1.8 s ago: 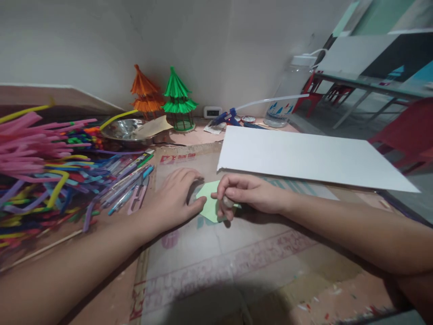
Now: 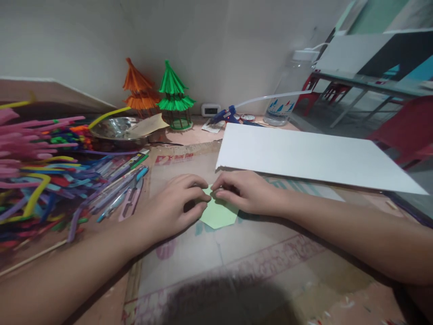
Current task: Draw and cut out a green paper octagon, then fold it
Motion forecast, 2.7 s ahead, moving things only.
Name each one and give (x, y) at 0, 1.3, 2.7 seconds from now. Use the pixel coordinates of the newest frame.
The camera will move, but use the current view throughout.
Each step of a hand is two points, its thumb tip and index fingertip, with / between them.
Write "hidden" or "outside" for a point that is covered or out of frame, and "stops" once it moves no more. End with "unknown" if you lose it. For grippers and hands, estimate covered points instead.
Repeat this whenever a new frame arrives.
left hand: (203, 203)/(208, 204) (206, 207)/(214, 187) (249, 279)/(250, 227)
right hand: (216, 192)/(213, 192) (220, 187)/(219, 187) (221, 175)/(224, 172)

